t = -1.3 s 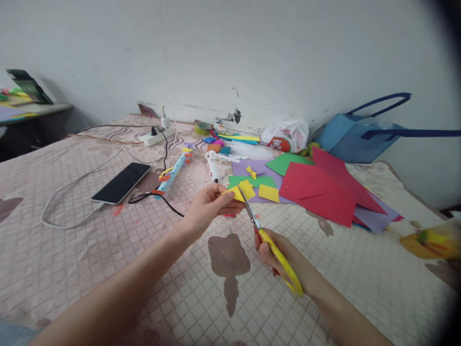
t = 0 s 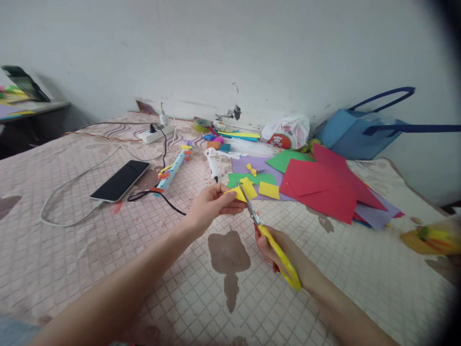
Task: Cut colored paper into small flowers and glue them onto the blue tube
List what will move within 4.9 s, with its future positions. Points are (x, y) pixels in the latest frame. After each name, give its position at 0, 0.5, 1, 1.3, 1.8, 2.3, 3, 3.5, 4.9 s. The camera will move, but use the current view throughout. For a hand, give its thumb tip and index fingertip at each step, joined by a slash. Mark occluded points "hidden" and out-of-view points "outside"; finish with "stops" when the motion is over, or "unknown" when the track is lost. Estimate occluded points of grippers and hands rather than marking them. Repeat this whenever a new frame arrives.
scissors with yellow and red handles: (264, 235) (276, 219) (300, 208) (305, 211) stops
small yellow paper piece: (238, 191) (237, 193) (247, 216) (253, 230) (246, 220) (249, 220) (253, 213) stops
left hand: (238, 193)/(234, 197) (238, 193)/(233, 197) (252, 216)/(245, 222) (256, 230)/(249, 233) (250, 212)/(246, 215) (246, 220)/(243, 211) (250, 221)/(249, 218) (255, 221)/(250, 219) (251, 216)/(245, 217)
right hand: (250, 236)/(260, 248) (263, 220)/(271, 230) (301, 205)/(307, 204) (259, 226)/(255, 225) (248, 217)/(252, 223) (256, 218)/(257, 217) (258, 220)/(258, 218) (257, 218)/(261, 214) (253, 221)/(257, 220)

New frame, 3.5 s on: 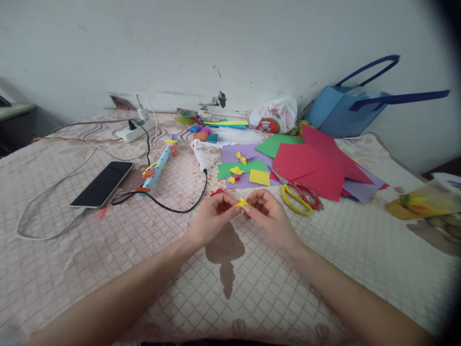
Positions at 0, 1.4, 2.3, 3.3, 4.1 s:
small yellow paper piece: (242, 203) (240, 204) (241, 204) (242, 214) (242, 213)
left hand: (244, 209)/(240, 208) (240, 205)/(235, 207) (241, 206)/(234, 204) (245, 214)/(238, 204) (247, 215)/(240, 224)
right hand: (246, 207)/(250, 202) (242, 210)/(246, 208) (243, 210)/(249, 214) stops

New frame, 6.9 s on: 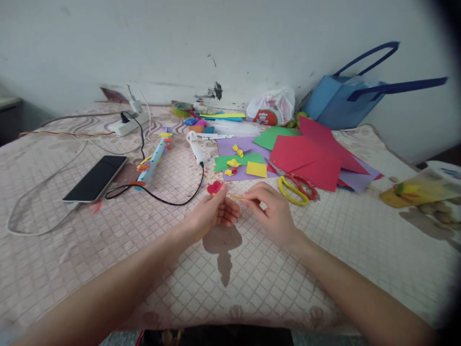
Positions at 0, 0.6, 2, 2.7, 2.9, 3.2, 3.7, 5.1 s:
small yellow paper piece: (240, 198) (238, 202) (239, 203) (236, 203) (235, 203) (235, 205) (238, 206) (238, 208)
left hand: (231, 188)/(238, 210) (239, 199)/(238, 209) (240, 202)/(235, 206) (235, 200)/(234, 201) (235, 196)/(236, 201) (236, 200)/(234, 203) (238, 203)/(237, 207) (239, 203)/(237, 210)
right hand: (247, 201)/(245, 206) (242, 202)/(247, 209) (240, 204)/(242, 204) (249, 204)/(237, 205) (249, 206)/(236, 206) (246, 209)/(234, 211) (240, 204)/(242, 208) (239, 204)/(242, 210)

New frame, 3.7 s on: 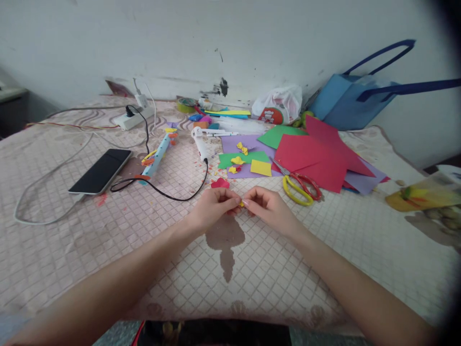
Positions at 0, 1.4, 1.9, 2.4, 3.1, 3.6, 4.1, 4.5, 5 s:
right hand: (245, 201)/(247, 205) (243, 201)/(246, 207) (246, 197)/(248, 208) (248, 195)/(250, 203) (247, 196)/(247, 203) (247, 206)/(242, 194) (251, 200)/(247, 197) (251, 203)/(242, 200) (247, 201)/(246, 201)

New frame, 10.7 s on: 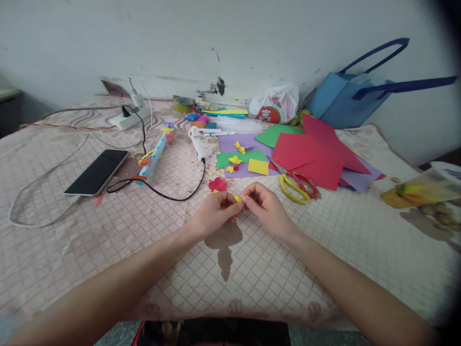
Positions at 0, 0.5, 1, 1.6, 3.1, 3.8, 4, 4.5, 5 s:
small yellow paper piece: (238, 199) (237, 199) (239, 199) (239, 200) (244, 207) (238, 200) stops
left hand: (245, 206)/(239, 211) (243, 207)/(239, 212) (243, 202)/(242, 209) (244, 207)/(239, 212) (244, 203)/(240, 210) (239, 196)/(239, 203) stops
right hand: (242, 197)/(244, 199) (241, 198)/(244, 199) (243, 196)/(246, 193) (244, 193)/(245, 192) (245, 199)/(245, 205) (247, 203)/(239, 205) (246, 205)/(238, 208) (244, 199)/(244, 199) (245, 200)/(245, 200)

